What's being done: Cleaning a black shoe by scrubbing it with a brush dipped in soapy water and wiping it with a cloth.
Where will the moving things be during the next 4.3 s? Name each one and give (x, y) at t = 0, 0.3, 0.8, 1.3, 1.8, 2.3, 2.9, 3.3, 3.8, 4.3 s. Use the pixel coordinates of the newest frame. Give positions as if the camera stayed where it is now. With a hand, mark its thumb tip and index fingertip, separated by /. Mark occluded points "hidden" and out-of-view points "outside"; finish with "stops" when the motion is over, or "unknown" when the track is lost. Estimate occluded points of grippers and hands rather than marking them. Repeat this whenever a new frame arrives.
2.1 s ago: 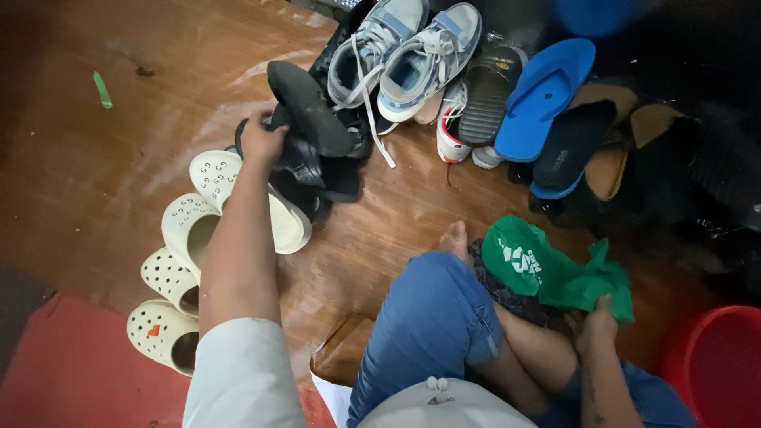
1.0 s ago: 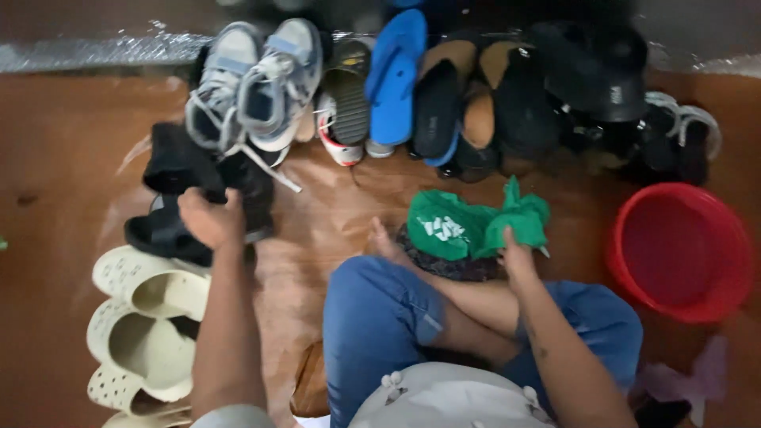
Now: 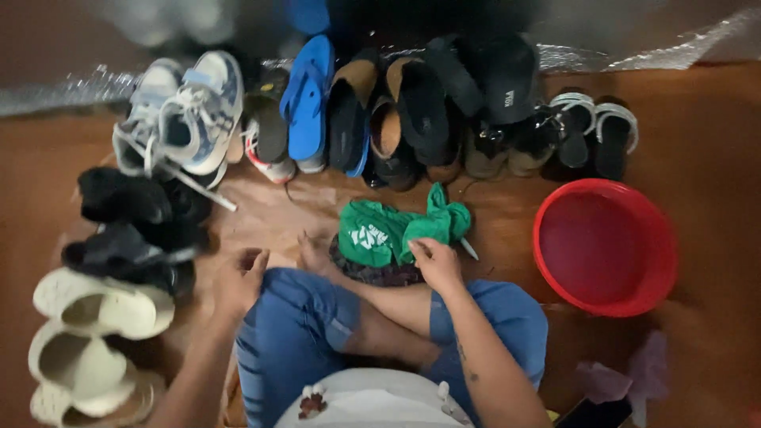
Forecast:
black slide sandal with tan strap: (420, 109) (420, 109) (420, 109) (390, 168) (331, 225) (289, 215) (279, 224) (269, 232) (262, 237) (248, 249)
green T-shirt: (402, 229) (402, 229) (402, 229) (402, 229) (402, 229) (402, 228) (411, 207) (412, 212) (412, 212) (421, 205)
dark patterned cloth: (371, 269) (371, 269) (371, 269) (371, 269) (371, 269) (371, 269) (371, 269) (356, 256) (549, 333) (558, 409)
left hand: (269, 252)/(262, 254) (297, 280)/(272, 261) (318, 285)/(304, 279) (308, 267)/(297, 252) (307, 232)/(285, 211) (276, 220)/(278, 211) (277, 218)/(273, 216) (278, 213)/(273, 212) (280, 220)/(266, 207) (392, 237)/(362, 228)
right hand: (410, 247)/(415, 246) (424, 230)/(426, 226) (446, 122)/(437, 144) (416, 221)/(423, 224) (397, 263)/(397, 242) (415, 262)/(427, 232) (432, 225)/(456, 209) (387, 261)/(386, 252) (603, 363)/(602, 362) (470, 268)/(479, 253)

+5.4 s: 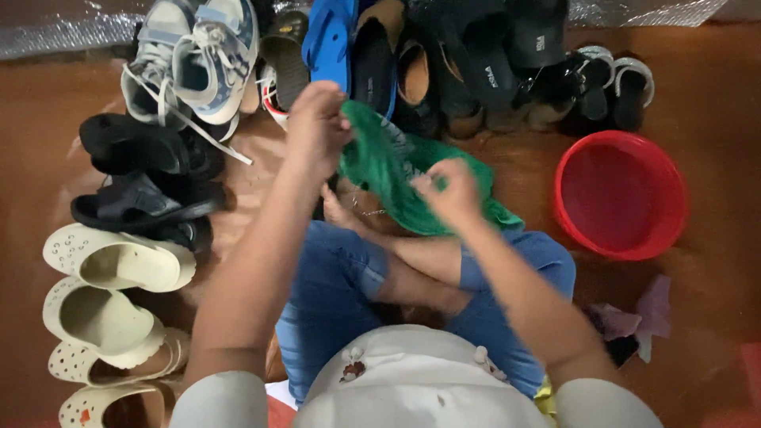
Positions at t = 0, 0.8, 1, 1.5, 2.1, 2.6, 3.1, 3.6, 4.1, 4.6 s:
green T-shirt: (410, 172) (411, 170) (388, 173) (521, 153) (498, 135) (450, 192) (419, 197) (404, 201) (394, 210) (388, 196)
left hand: (334, 99)/(333, 89) (356, 98)/(360, 73) (320, 100)/(321, 78) (417, 167)/(406, 85) (317, 90)/(329, 69) (289, 218)/(305, 189) (345, 166)/(334, 131) (435, 241)/(437, 230) (483, 239)/(486, 235) (437, 197)/(430, 194)
right hand: (420, 186)/(434, 177) (409, 219)/(427, 199) (465, 194)/(460, 173) (614, 74)/(620, 59) (672, 83)/(668, 42) (668, 203)/(650, 183) (509, 152)/(519, 128) (528, 247)/(528, 250) (512, 262)/(505, 258) (477, 234)/(491, 226)

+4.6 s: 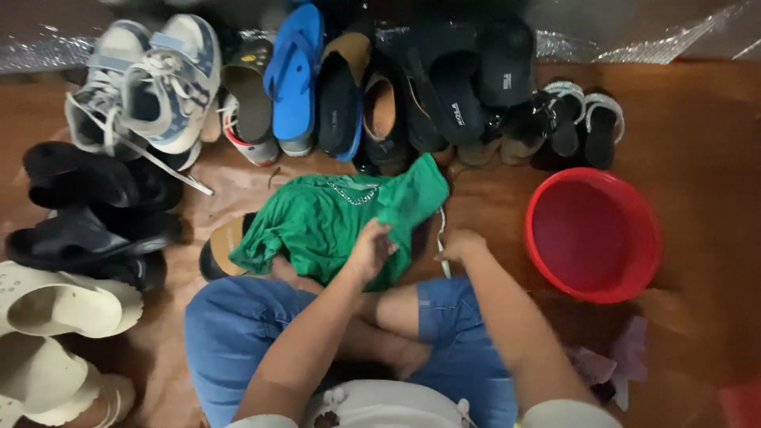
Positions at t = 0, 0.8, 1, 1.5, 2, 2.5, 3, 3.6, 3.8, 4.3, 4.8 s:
black slide sandal with tan strap: (227, 247) (227, 247) (233, 246) (199, 245) (234, 235) (321, 244) (323, 242) (302, 214) (307, 224) (309, 234) (316, 226)
green T-shirt: (342, 226) (379, 235) stops
white toothbrush: (442, 243) (464, 222) (455, 220) (464, 232) (564, 263) (591, 262) (558, 275) (563, 251) (565, 229) (338, 222) (339, 224)
left hand: (393, 227)/(386, 224) (240, 207)/(231, 208) (211, 244)/(209, 252) (159, 239)/(164, 237) (200, 236)/(203, 227) (316, 226)/(317, 221) (338, 210)/(312, 214) (307, 211)/(311, 210) (308, 214)/(314, 212) (293, 196)/(299, 211) (310, 214)/(320, 235)
right hand: (439, 258)/(455, 249) (461, 239)/(467, 230) (453, 240)/(456, 228) (477, 245)/(476, 235) (570, 280)/(572, 274) (568, 285)/(575, 285) (553, 295)/(554, 302) (564, 280)/(567, 285) (558, 258)/(560, 256) (356, 255)/(347, 235) (360, 261)/(354, 247)

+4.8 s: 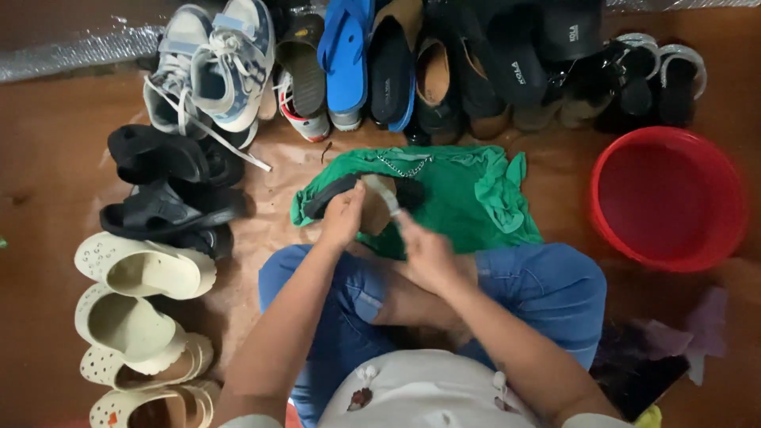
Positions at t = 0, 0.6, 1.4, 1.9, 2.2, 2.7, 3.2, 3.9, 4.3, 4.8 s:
white toothbrush: (388, 199) (394, 234) (391, 205) (414, 205) (408, 201) (377, 218) (400, 196) (375, 221) (397, 216) (416, 211)
left hand: (360, 188)/(369, 210) (321, 155)/(355, 169) (313, 156)/(360, 168) (287, 162)/(342, 173) (297, 157)/(344, 169) (327, 155)/(321, 181) (335, 158)/(325, 180) (346, 169)/(328, 180) (340, 184)/(336, 184) (348, 180)/(338, 185)
right hand: (409, 235)/(402, 221) (398, 256)/(395, 226) (411, 239)/(401, 217) (411, 250)/(419, 230) (418, 235)/(415, 229) (399, 235)/(386, 222) (419, 220)/(411, 212) (396, 239)/(387, 225) (404, 256)/(418, 241) (424, 245)/(429, 239)

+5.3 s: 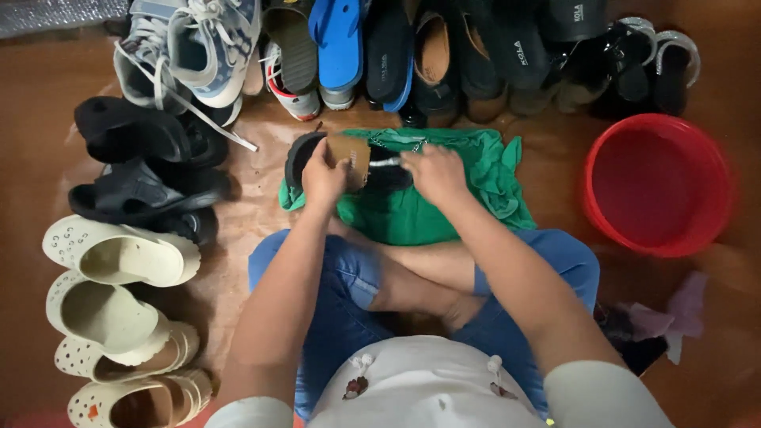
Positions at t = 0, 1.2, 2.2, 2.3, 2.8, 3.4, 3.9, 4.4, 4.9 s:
black slide sandal with tan strap: (353, 164) (352, 169) (353, 172) (354, 174) (356, 168) (357, 175) (367, 184) (351, 165) (353, 173)
white toothbrush: (388, 162) (382, 199) (409, 173) (380, 194) (400, 180) (420, 179) (417, 179) (374, 181) (398, 177)
left hand: (351, 163)/(327, 141) (347, 161)/(321, 145) (336, 143)/(319, 149) (335, 139)/(317, 147) (292, 121)/(303, 136) (300, 203)/(304, 165) (335, 207)/(339, 192) (322, 198)/(321, 181) (324, 200)/(322, 186)
right hand: (409, 164)/(406, 158) (404, 225)/(396, 220) (424, 205)/(414, 187) (402, 218)/(390, 198) (395, 233)/(406, 197) (431, 209)/(429, 188) (430, 213)/(423, 193) (401, 219)/(391, 198) (418, 215)/(409, 192)

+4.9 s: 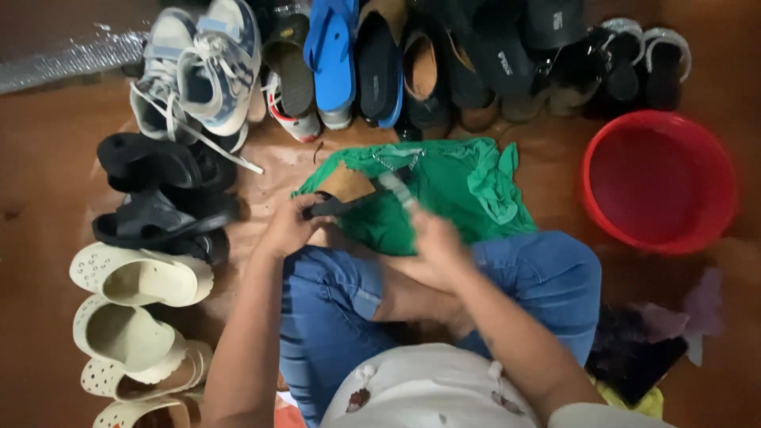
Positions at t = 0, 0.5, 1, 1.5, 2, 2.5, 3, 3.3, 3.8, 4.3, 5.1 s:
white toothbrush: (400, 191) (403, 186) (423, 183) (419, 186) (420, 189) (408, 191) (385, 219) (415, 177) (411, 181) (402, 177) (426, 201)
left hand: (328, 218)/(326, 204) (328, 219)/(323, 207) (330, 222)/(324, 202) (327, 212)/(307, 184) (310, 147)/(281, 125) (339, 180)/(313, 182) (336, 187)/(339, 185) (360, 201)/(357, 194) (362, 215)/(356, 212) (354, 210)/(341, 207) (354, 204)/(339, 202)
right hand: (420, 227)/(411, 205) (419, 222)/(411, 200) (436, 212)/(430, 195) (433, 214)/(428, 200) (435, 215)/(430, 200) (414, 228)/(412, 208) (408, 236)/(399, 227) (430, 208)/(424, 193) (424, 211)/(419, 203) (420, 218)/(411, 204) (433, 227)/(427, 219)

